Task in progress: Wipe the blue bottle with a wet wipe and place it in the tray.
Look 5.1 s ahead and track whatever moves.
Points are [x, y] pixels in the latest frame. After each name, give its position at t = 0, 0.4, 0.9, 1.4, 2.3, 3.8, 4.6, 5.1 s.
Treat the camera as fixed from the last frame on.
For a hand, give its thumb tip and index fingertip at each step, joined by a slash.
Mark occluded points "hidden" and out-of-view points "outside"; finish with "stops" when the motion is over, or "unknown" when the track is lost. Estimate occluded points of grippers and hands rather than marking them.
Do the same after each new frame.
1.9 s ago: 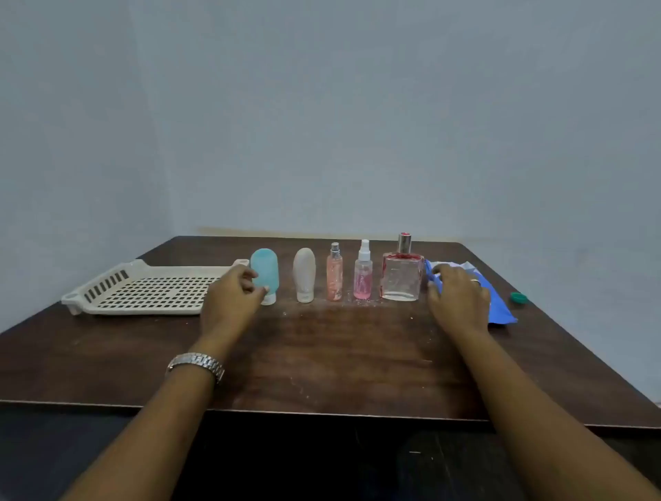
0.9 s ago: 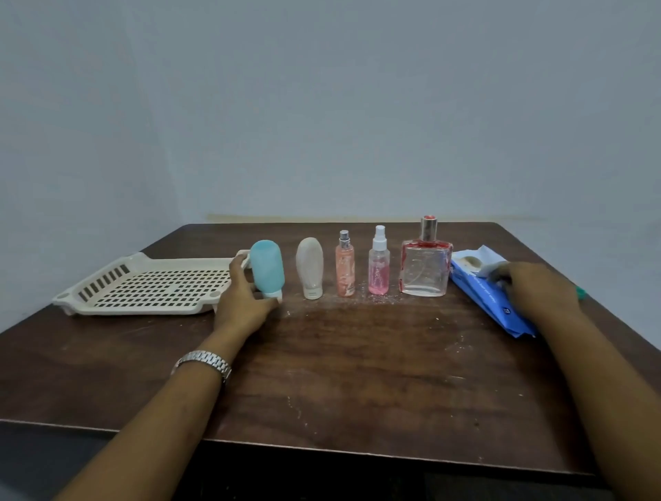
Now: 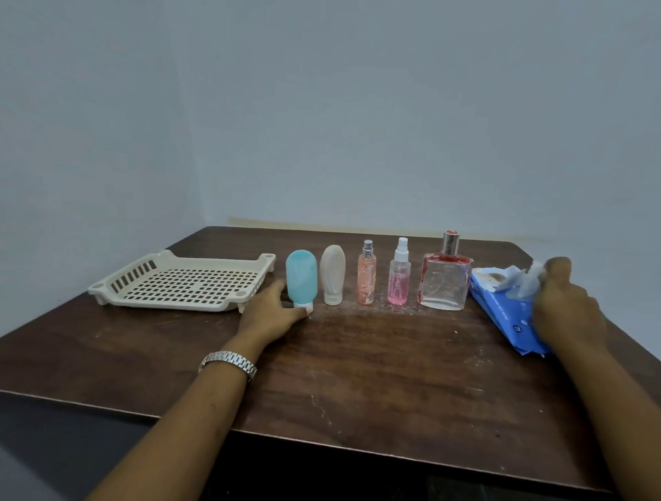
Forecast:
blue squeeze bottle with white cap: [302, 280] [303, 280] [303, 279] [298, 271] [292, 291] [290, 294] [289, 292] [288, 287]
white wet wipe: [529, 282] [538, 263] [418, 274] [356, 294] [319, 295] [314, 307] [303, 297] [282, 310]
left hand: [313, 308]/[296, 283] [313, 306]/[295, 284] [319, 299]/[294, 273] [302, 285]/[296, 260] [271, 246]/[309, 268] [280, 253]/[298, 274] stops
right hand: [549, 297]/[553, 280] [565, 279]/[547, 260] [412, 263]/[416, 259] [350, 293]/[347, 286] [319, 292]/[309, 282] [300, 304]/[293, 297] [297, 295]/[287, 283] [286, 313]/[277, 310]

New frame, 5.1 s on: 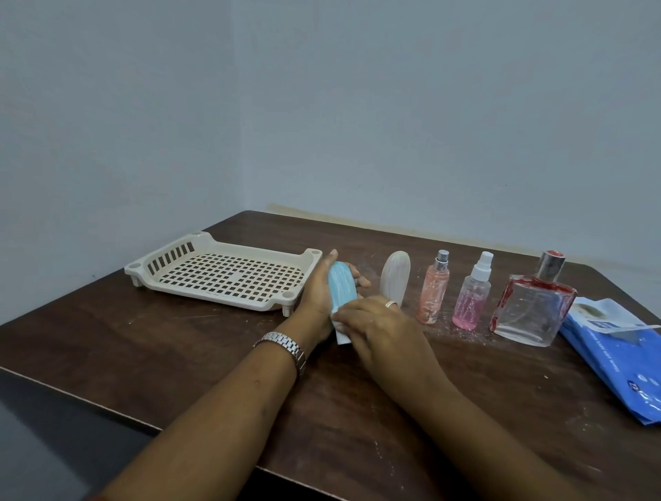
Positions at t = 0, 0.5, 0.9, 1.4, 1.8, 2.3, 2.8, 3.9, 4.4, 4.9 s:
white wet wipe: [339, 323] [342, 323] [341, 323] [347, 321] [342, 322] [339, 326] [364, 320] [365, 313] [373, 310] [379, 303]
right hand: [344, 328]/[332, 322] [350, 329]/[338, 323] [350, 330]/[336, 321] [358, 329]/[343, 319] [353, 333]/[338, 320] [348, 340]/[336, 328] [358, 320]/[350, 312] [359, 315]/[349, 308] [365, 306]/[353, 300] [376, 313]/[363, 291]

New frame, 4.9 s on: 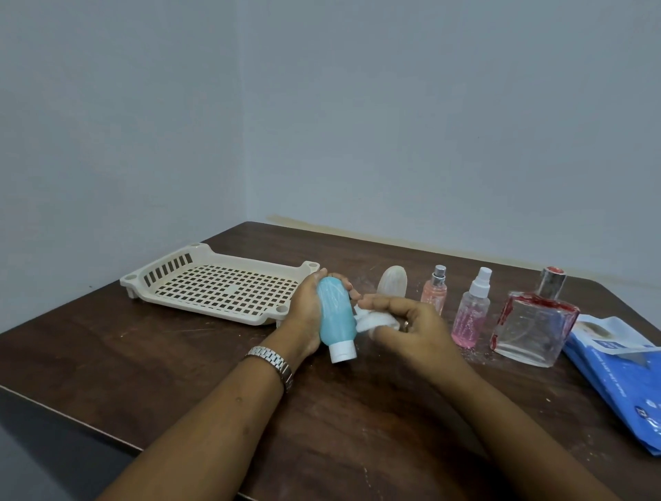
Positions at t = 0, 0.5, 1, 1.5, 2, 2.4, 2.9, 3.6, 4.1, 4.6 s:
white wet wipe: [374, 320] [369, 316] [367, 319] [354, 327] [352, 328] [356, 314] [339, 324] [340, 319] [337, 329] [339, 333]
right hand: [371, 330]/[357, 307] [360, 316]/[350, 304] [353, 316]/[349, 310] [355, 328]/[341, 323] [356, 329]/[343, 323] [360, 316]/[348, 305] [349, 326]/[334, 316] [353, 325]/[338, 314] [349, 334]/[337, 328] [350, 338]/[335, 335]

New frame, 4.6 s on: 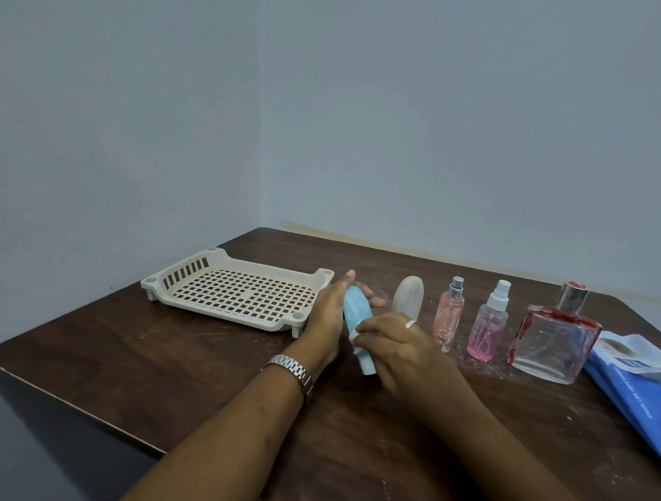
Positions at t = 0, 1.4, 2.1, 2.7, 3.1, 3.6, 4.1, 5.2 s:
blue squeeze bottle with white cap: [358, 324] [360, 334] [361, 335] [362, 336] [361, 336] [362, 336] [363, 336] [367, 342]
white wet wipe: [355, 342] [374, 328] [376, 311] [370, 318] [363, 310] [368, 306] [373, 300] [376, 308]
left hand: [356, 271]/[370, 297] [330, 260]/[376, 311] [331, 257]/[370, 307] [337, 258]/[369, 307] [338, 255]/[378, 301] [337, 260]/[373, 304] [335, 258]/[398, 298] [344, 254]/[402, 294]
right hand: [367, 348]/[352, 343] [386, 335]/[371, 327] [387, 316]/[373, 308] [378, 319]/[362, 307] [373, 312]/[356, 298] [379, 309]/[364, 295] [382, 300]/[368, 288] [390, 313]/[374, 300]

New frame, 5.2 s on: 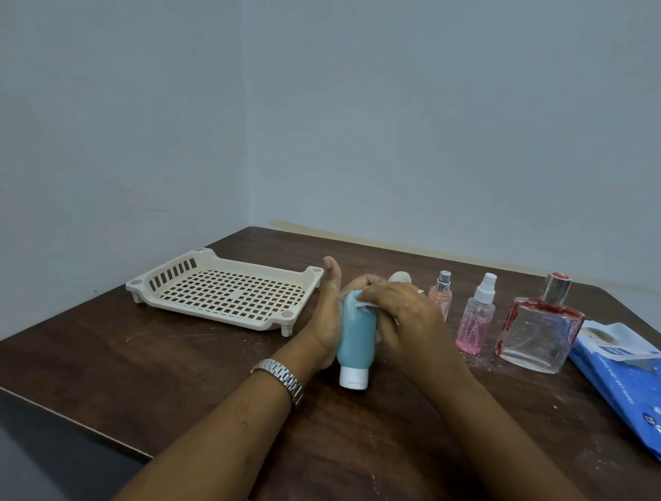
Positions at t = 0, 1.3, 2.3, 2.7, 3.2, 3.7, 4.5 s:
white wet wipe: [365, 304] [371, 313] [355, 309] [368, 324] [367, 318] [375, 309] [354, 324]
left hand: [332, 251]/[390, 289] [369, 264]/[390, 292] [351, 266]/[365, 293] [348, 266]/[363, 293] [340, 263]/[362, 291] [358, 268]/[379, 299] [347, 259]/[376, 294]
right hand: [379, 308]/[362, 296] [374, 313]/[357, 306] [364, 308]/[349, 301] [359, 316]/[344, 315] [355, 320]/[349, 307] [361, 306]/[355, 296] [361, 325]/[344, 317]

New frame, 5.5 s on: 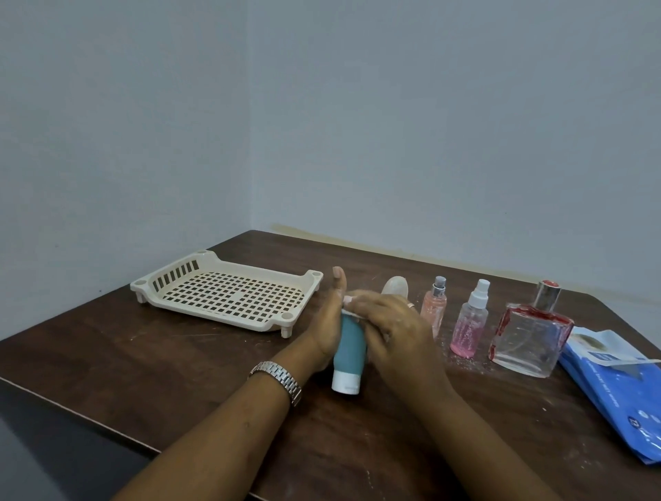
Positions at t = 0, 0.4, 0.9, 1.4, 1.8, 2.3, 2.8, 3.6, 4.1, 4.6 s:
blue squeeze bottle with white cap: [350, 348] [350, 343] [344, 344] [335, 330] [335, 331] [337, 323] [344, 317] [329, 322] [339, 325] [338, 325]
white wet wipe: [350, 310] [367, 303] [370, 332] [365, 330] [363, 336] [369, 338] [377, 338] [362, 338] [370, 331] [361, 334]
left hand: [340, 267]/[377, 313] [362, 283]/[388, 323] [369, 272]/[381, 291] [343, 262]/[344, 289] [336, 261]/[339, 290] [321, 250]/[340, 293] [331, 272]/[353, 292] [303, 270]/[340, 293] [317, 270]/[348, 297] [320, 267]/[353, 297]
right hand: [362, 313]/[346, 300] [375, 308]/[362, 290] [355, 325]/[355, 324] [359, 319]/[350, 315] [338, 342]/[346, 313] [350, 333]/[348, 323] [364, 330]/[358, 325] [354, 338]/[344, 330] [364, 335]/[353, 327] [353, 334]/[344, 330]

